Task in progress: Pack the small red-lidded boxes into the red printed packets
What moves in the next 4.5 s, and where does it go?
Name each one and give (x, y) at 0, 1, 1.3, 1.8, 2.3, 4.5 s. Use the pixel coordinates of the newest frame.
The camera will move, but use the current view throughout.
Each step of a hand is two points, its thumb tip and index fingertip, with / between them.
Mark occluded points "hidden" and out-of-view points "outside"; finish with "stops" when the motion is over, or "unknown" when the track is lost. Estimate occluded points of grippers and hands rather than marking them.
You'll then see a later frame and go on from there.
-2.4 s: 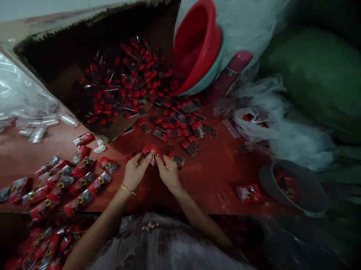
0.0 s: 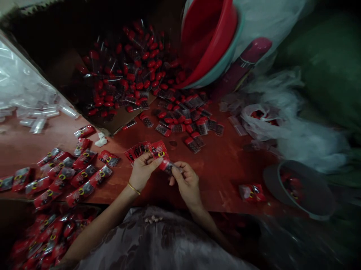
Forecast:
red printed packet: (160, 152) (151, 148) (151, 149) (141, 148) (142, 156) hidden
small red-lidded clear box: (168, 167) (159, 156) (158, 156) (151, 156) (146, 159) hidden
left hand: (163, 159)/(162, 154) (160, 152)/(163, 154) (159, 153)/(165, 153) (151, 152)/(153, 154) (152, 160)/(160, 167) (85, 177)/(82, 166)
right hand: (173, 167)/(173, 168) (163, 159)/(162, 160) (163, 160)/(161, 160) (160, 163)/(157, 166) (151, 161)/(154, 169) (160, 146)/(159, 141)

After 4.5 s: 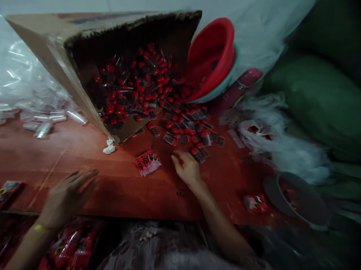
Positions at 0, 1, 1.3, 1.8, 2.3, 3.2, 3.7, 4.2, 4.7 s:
red printed packet: hidden hidden (160, 154) (165, 154) (168, 149) (162, 156) (167, 155) (169, 159) (172, 161)
small red-lidded clear box: (170, 140) (170, 140) (170, 140) (170, 140) (170, 140) (170, 140) (182, 170) (187, 168) (195, 160)
left hand: (97, 185)/(94, 173) (151, 151)/(151, 148) (161, 155)/(162, 149) (165, 159)/(165, 162) (162, 151)/(158, 155) (165, 155)/(161, 158) (171, 154)/(164, 159) (172, 154)/(165, 160) (173, 155)/(168, 161)
right hand: (173, 154)/(170, 150) (178, 170)/(174, 164) (161, 160)/(160, 156) (169, 158)/(165, 166) (175, 151)/(169, 152) (171, 161)/(165, 165) (192, 174)/(180, 165) (186, 174)/(193, 165) (198, 164)/(196, 161)

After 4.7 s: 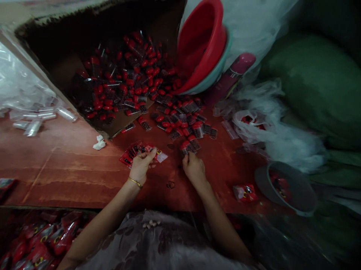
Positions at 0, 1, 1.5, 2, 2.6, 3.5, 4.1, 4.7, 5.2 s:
red printed packet: (157, 155) (160, 153) (157, 152) (152, 152) (151, 149) (155, 150) (167, 153) (168, 160) (167, 161)
small red-lidded clear box: (186, 153) (170, 168) (166, 164) (156, 161) (154, 161) (154, 157) (167, 155) (168, 161) (166, 161)
left hand: (157, 149)/(155, 155) (167, 161)/(165, 159) (164, 160)/(165, 160) (163, 159)/(165, 159) (155, 156)/(162, 155) (169, 160)/(168, 164) (166, 161)/(167, 155) (165, 166)/(166, 158) (164, 166)/(165, 161)
right hand: (187, 157)/(186, 154) (178, 168)/(171, 167) (173, 166)/(167, 162) (164, 165)/(158, 164) (163, 163)/(158, 162) (160, 169)/(154, 169) (173, 162)/(168, 157) (167, 168)/(168, 156) (166, 166)/(165, 163)

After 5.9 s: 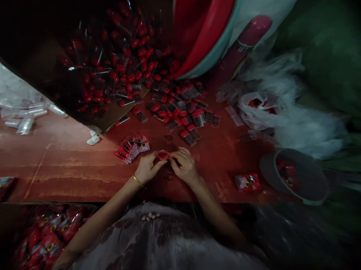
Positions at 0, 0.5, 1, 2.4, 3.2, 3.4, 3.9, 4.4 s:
red printed packet: (162, 156) (163, 156) (162, 156) (160, 148) (160, 150) (155, 143) (164, 150) (164, 149)
left hand: (166, 160)/(166, 154) (167, 160)/(167, 157) (165, 160)/(165, 152) (165, 160)/(162, 160) (160, 158)/(159, 160) (155, 153)/(155, 155) (165, 161)/(164, 161) (165, 159)/(164, 162)
right hand: (171, 157)/(168, 159) (170, 159)/(166, 159) (166, 158)/(165, 159) (170, 157)/(166, 162) (170, 165)/(168, 169) (170, 165)/(167, 164) (172, 157)/(170, 164) (169, 177)/(169, 185)

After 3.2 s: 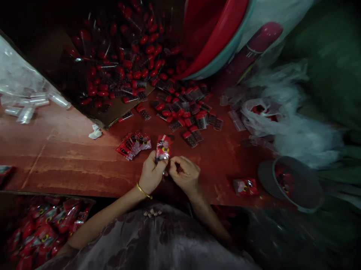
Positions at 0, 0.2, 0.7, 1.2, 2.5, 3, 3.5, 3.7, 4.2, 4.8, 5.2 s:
red printed packet: (163, 149) (159, 141) (166, 149) (167, 148) (173, 154) (172, 154) (174, 153) (174, 153) (171, 144) (166, 145) (162, 145)
small red-lidded clear box: (163, 158) (158, 154) (165, 160) (166, 157) (173, 154) (172, 155) (174, 154) (174, 154) (171, 156) (166, 163) (179, 155)
left hand: (163, 156)/(161, 158) (157, 151)/(158, 153) (166, 160)/(166, 160) (167, 158)/(166, 161) (170, 159)/(172, 153) (169, 158)/(171, 152) (170, 159)/(170, 152) (168, 160)/(170, 153) (171, 146)/(172, 149) unknown
right hand: (172, 164)/(169, 168) (173, 164)/(169, 163) (174, 156)/(172, 164) (170, 176)/(170, 184) (174, 158)/(172, 149) (174, 158)/(171, 155) (168, 159)/(170, 155) (168, 159)/(169, 154) (163, 159)/(164, 159) (162, 166)/(166, 170) (177, 156)/(181, 154)

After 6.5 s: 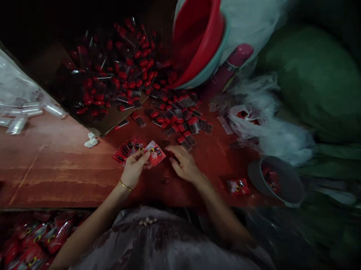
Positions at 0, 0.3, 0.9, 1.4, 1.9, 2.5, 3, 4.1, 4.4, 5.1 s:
red printed packet: (155, 153) (153, 155) (156, 154) (156, 151) (155, 151) (154, 153) (163, 155) (91, 176) (81, 175) (81, 175)
small red-lidded clear box: (175, 161) (175, 163) (175, 167) (172, 163) (168, 165) (166, 166) (167, 160) (91, 176) (81, 175) (81, 175)
left hand: (152, 153)/(149, 156) (152, 151)/(149, 155) (153, 150)/(150, 156) (153, 150)/(149, 154) (152, 152)/(150, 154) (150, 154)/(149, 155) (167, 160)/(165, 159) (100, 177)/(98, 179) (77, 166)/(69, 162) (126, 148)/(125, 142)
right hand: (172, 159)/(163, 151) (183, 165)/(175, 159) (177, 170)/(178, 167) (176, 167)/(176, 169) (174, 167)/(171, 171) (172, 167)/(171, 172) (168, 165)/(169, 166) (169, 157)/(168, 154) stops

